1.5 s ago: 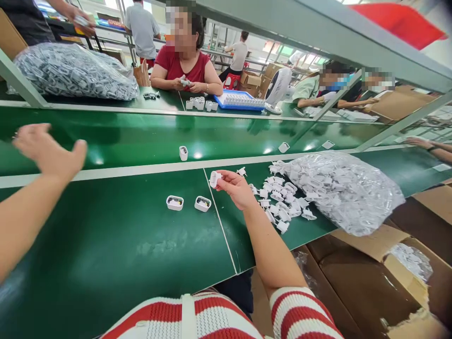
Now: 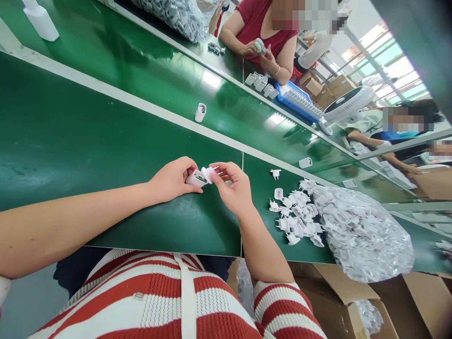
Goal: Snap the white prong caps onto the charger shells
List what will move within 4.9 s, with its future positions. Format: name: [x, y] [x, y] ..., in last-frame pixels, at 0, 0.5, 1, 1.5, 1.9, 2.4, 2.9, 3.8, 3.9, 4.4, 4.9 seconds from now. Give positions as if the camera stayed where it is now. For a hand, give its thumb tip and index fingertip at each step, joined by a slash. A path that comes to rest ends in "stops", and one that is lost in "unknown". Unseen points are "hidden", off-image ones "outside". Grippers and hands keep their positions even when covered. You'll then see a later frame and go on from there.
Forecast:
white prong cap: [208, 173] [198, 179] [197, 179] [198, 180] [197, 180] [198, 182] [199, 181] [203, 187] [202, 185] [194, 186] [197, 166]
white charger shell: [196, 179] [190, 180] [190, 181] [190, 181] [190, 181] [191, 182] [195, 182] [195, 189] [193, 187] [185, 187] [189, 168]
white charger shell: [201, 113] [201, 113] [201, 113] [201, 113] [201, 113] [201, 113] [156, 103] [172, 160] [172, 160] [172, 160] hidden
left hand: [204, 192]/[198, 174] [202, 188]/[195, 187] [201, 188]/[194, 187] [201, 188]/[194, 188] [201, 187]/[197, 187] [181, 152]/[182, 141] [161, 112]/[156, 107] [203, 195]/[204, 187] [201, 194]/[202, 187] [196, 192]/[195, 192] [193, 171]/[194, 159]
right hand: [212, 174]/[210, 168] [207, 179]/[198, 174] [207, 178]/[197, 175] [208, 179]/[196, 177] [208, 179]/[196, 179] [206, 178]/[196, 178] [198, 185]/[192, 177] [206, 187]/[202, 183] [204, 187]/[200, 183] [195, 185]/[190, 185] [245, 199]/[259, 183]

